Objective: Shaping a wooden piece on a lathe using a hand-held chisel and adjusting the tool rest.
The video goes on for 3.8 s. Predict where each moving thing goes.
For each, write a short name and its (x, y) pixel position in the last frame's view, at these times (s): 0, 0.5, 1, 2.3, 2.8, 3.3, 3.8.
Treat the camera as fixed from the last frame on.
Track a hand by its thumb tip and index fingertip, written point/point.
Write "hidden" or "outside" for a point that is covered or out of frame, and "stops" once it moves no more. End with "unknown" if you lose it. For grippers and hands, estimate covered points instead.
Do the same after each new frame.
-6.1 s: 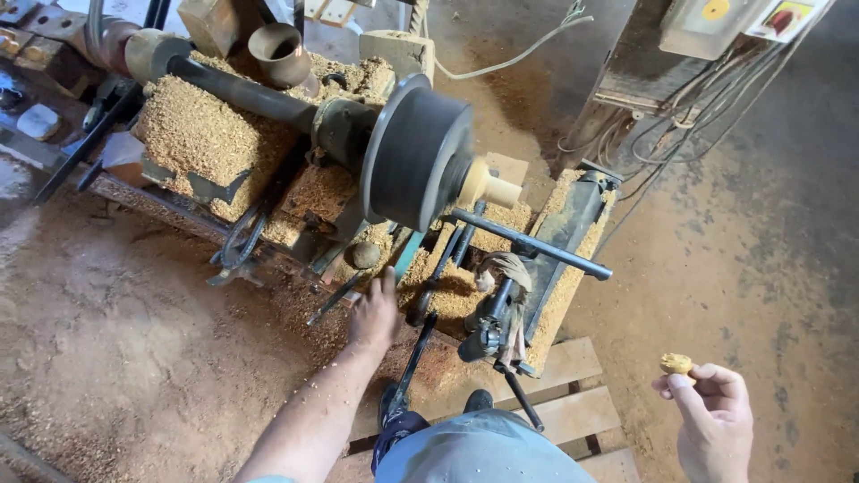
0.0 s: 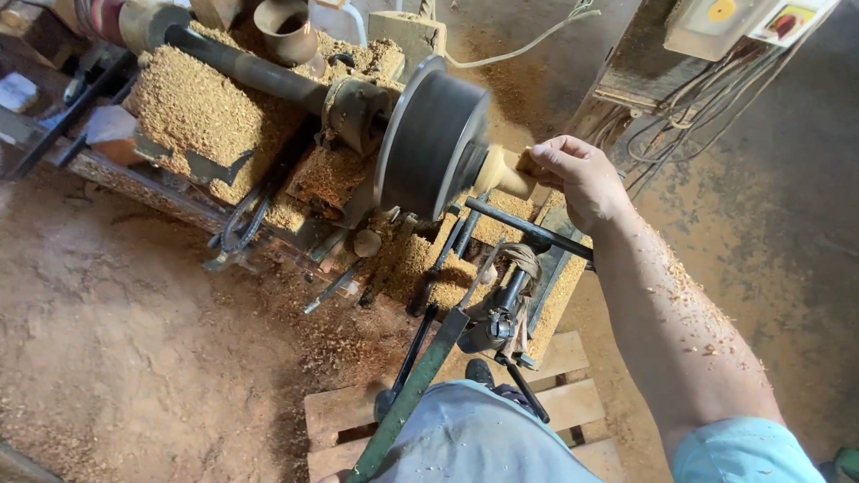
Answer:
long green-handled turning tool: hidden (417, 373) (418, 369) (431, 361) (435, 362) stops

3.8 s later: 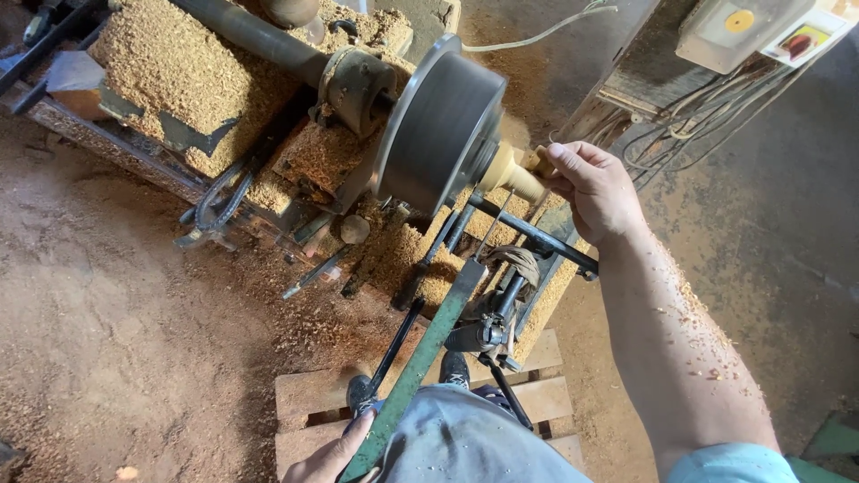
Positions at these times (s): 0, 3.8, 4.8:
left hand: outside/(369, 417) (363, 474)/(377, 425) (356, 464)/(370, 419)

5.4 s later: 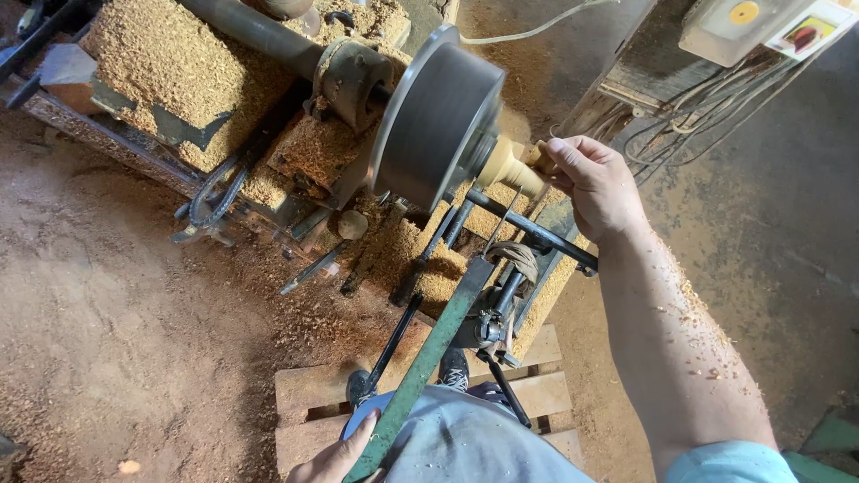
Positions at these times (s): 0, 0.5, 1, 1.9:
left hand: (325, 440)/(363, 417) (328, 439)/(366, 414) (328, 447)/(369, 419) (320, 418)/(357, 403)

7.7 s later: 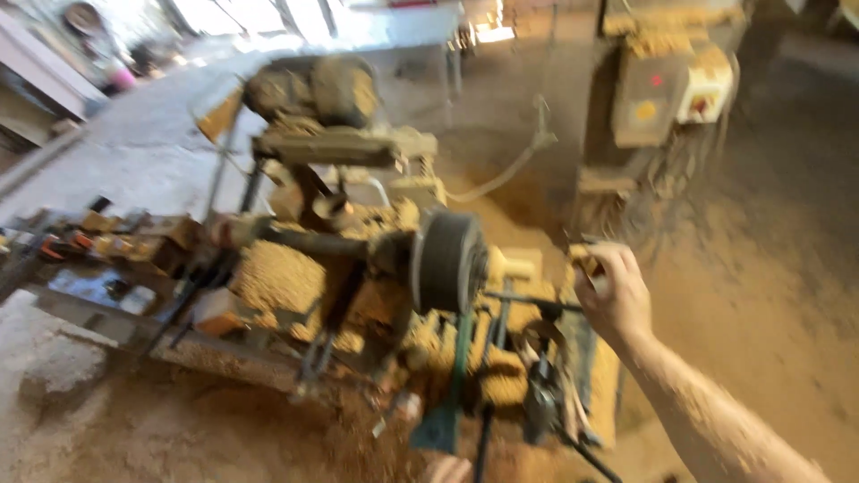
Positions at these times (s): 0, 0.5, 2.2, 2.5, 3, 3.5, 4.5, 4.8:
small turned wooden piece: (581, 255) (646, 269) (536, 301) stops
dark-handled metal chisel: hidden (509, 344) (509, 344) (509, 344) (495, 349) (524, 429) (615, 357) (593, 338)
right hand: (576, 269)/(587, 252) (645, 280)/(660, 269) (553, 294)/(546, 281) (624, 299)/(611, 291) (718, 358)/(709, 349) (642, 295)/(632, 293) (586, 364)/(584, 364) (576, 365)/(552, 356)

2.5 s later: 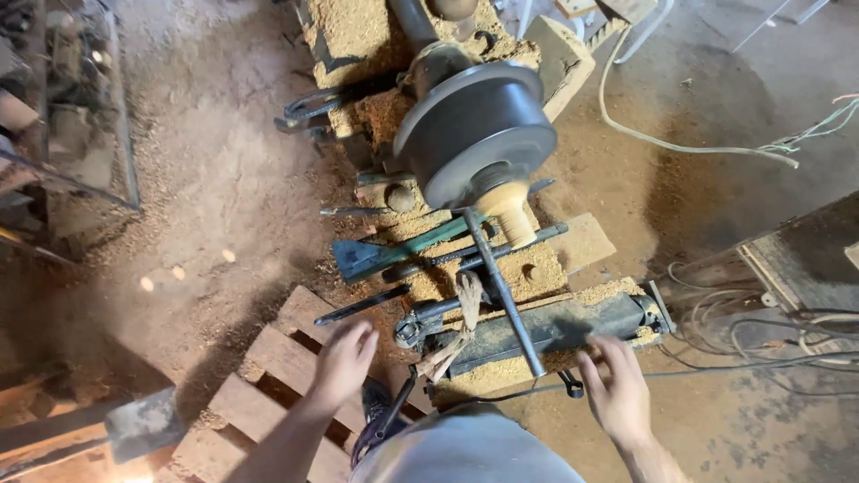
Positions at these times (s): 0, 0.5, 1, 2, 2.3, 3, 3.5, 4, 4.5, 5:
dark-handled metal chisel: (429, 263) (437, 257) (351, 323) (414, 377) (436, 342) (422, 296) (427, 287) (430, 284) stops
left hand: (372, 337)/(375, 316) (420, 269)/(424, 260) (342, 354)/(339, 351) (395, 393)/(386, 355) (405, 376)/(407, 333) (403, 345)/(412, 311) stops
right hand: (582, 357)/(585, 339) (599, 474)/(605, 462) (553, 375)/(552, 362) (425, 349)/(422, 347) (438, 340)/(427, 311) (421, 335)/(430, 300) (416, 331)/(433, 301) (420, 321)/(436, 301) (418, 314)/(439, 299) (419, 313)/(440, 300)

